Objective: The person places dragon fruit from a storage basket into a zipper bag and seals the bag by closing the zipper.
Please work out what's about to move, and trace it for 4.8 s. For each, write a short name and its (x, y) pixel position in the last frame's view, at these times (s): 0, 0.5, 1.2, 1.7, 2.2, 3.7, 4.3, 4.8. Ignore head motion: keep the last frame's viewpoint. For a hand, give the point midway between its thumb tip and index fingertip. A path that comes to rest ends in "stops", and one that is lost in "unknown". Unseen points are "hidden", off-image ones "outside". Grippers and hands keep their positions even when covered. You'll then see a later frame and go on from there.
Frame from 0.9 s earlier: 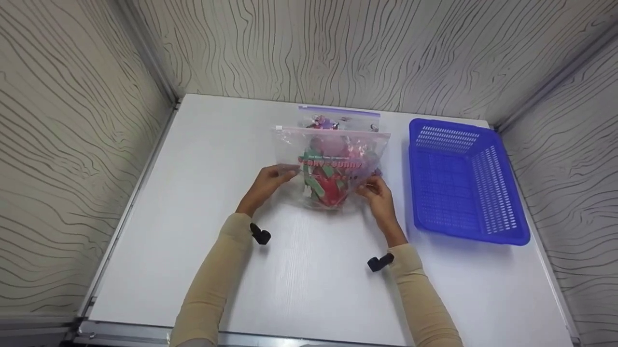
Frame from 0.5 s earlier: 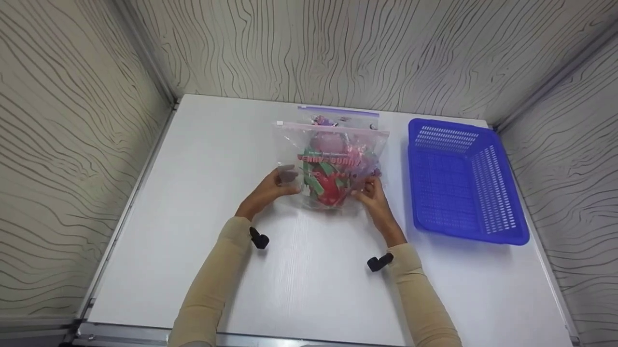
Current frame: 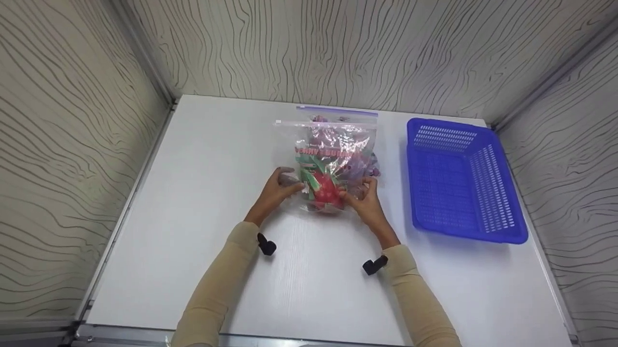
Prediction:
clear zipper bag containing dragon fruit: (325, 168) (321, 171) (310, 165) (300, 154) (289, 143) (264, 141) stops
left hand: (307, 186) (304, 188) (296, 186) (286, 176) (272, 166) (247, 164) (243, 162) (241, 161)
right hand: (357, 195) (354, 194) (347, 184) (331, 180) (317, 170) (292, 160) stops

